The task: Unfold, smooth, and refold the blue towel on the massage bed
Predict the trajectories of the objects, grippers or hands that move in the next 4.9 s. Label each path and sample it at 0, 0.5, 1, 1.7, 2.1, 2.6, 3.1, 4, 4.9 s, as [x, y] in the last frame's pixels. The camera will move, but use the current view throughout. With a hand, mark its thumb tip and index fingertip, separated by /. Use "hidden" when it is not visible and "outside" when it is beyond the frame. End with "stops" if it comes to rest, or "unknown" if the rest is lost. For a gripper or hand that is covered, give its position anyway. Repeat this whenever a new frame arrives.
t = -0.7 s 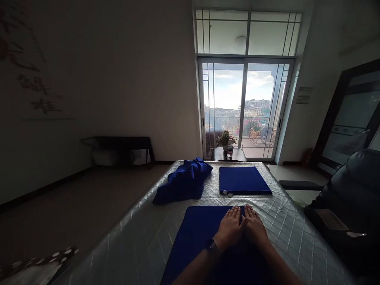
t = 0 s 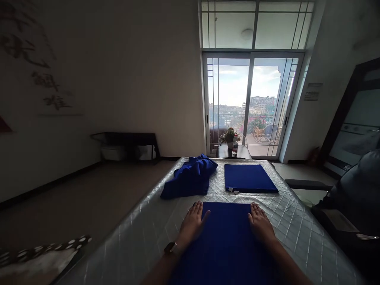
right hand: [250, 215]/[251, 205] [249, 216]/[250, 205] [249, 222]/[250, 210] [250, 224]/[250, 211] [249, 221]/[251, 210] [249, 221]/[251, 210] [247, 216]/[250, 205] [250, 218]/[249, 206] [247, 219]/[249, 208]

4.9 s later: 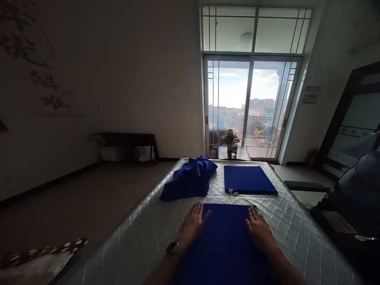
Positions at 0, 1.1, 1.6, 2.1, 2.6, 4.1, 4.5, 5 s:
left hand: [208, 213]/[203, 204] [218, 219]/[211, 209] [210, 219]/[201, 208] [209, 219]/[201, 208] [228, 226]/[222, 213] [207, 230]/[201, 216] [228, 241]/[223, 223] [236, 240]/[231, 222]
right hand: [247, 220]/[249, 209] [248, 221]/[250, 210] [247, 221]/[249, 210] [250, 230]/[251, 217] [251, 230]/[252, 217] [252, 240]/[253, 225] stops

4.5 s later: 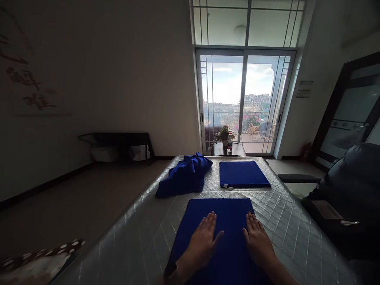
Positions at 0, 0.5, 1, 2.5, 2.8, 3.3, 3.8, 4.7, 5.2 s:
left hand: [221, 232]/[217, 216] [229, 231]/[225, 215] [198, 230]/[192, 215] unknown
right hand: [245, 230]/[247, 216] [245, 230]/[247, 216] [246, 231]/[247, 217] [248, 252]/[250, 234] [246, 246]/[248, 231] [243, 224]/[245, 211] [246, 226]/[245, 212] [242, 215]/[244, 205] [241, 209]/[244, 200]

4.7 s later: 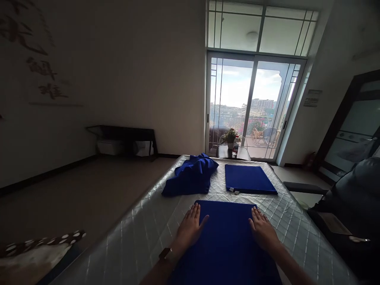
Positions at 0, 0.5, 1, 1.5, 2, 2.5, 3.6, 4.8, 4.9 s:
left hand: [206, 217]/[200, 206] [208, 217]/[199, 205] [245, 217]/[237, 205] [230, 212]/[223, 203] [208, 209]/[200, 200] [208, 209]/[200, 200] [250, 220]/[244, 208] [210, 215]/[202, 204] [210, 215]/[202, 204]

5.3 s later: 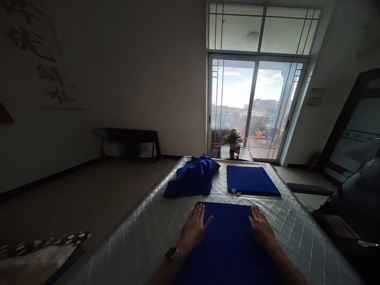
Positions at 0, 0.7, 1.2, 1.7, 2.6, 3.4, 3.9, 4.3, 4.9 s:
left hand: [211, 218]/[204, 207] [253, 223]/[248, 211] [218, 214]/[212, 204] [209, 213]/[203, 203] [210, 213]/[202, 203] [239, 222]/[233, 211] [209, 215]/[204, 204] stops
right hand: [250, 218]/[252, 208] [251, 219]/[252, 208] [251, 218]/[253, 208] [250, 219]/[252, 208] [252, 228]/[254, 216] [252, 228]/[254, 216] [252, 228]/[253, 216] [252, 228]/[253, 216] [250, 218]/[251, 207]

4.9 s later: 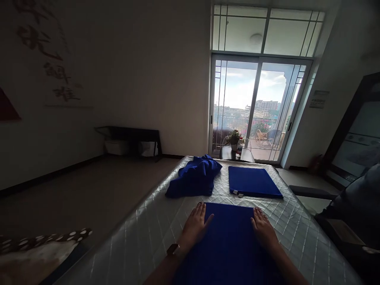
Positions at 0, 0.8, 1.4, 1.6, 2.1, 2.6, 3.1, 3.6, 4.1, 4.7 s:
left hand: [212, 215]/[205, 205] [216, 212]/[205, 204] [252, 220]/[245, 209] [230, 214]/[224, 204] [217, 212]/[210, 202] [217, 213]/[210, 203] [262, 223]/[255, 211] [230, 215]/[225, 205] [216, 213]/[210, 202] [215, 212]/[209, 202]

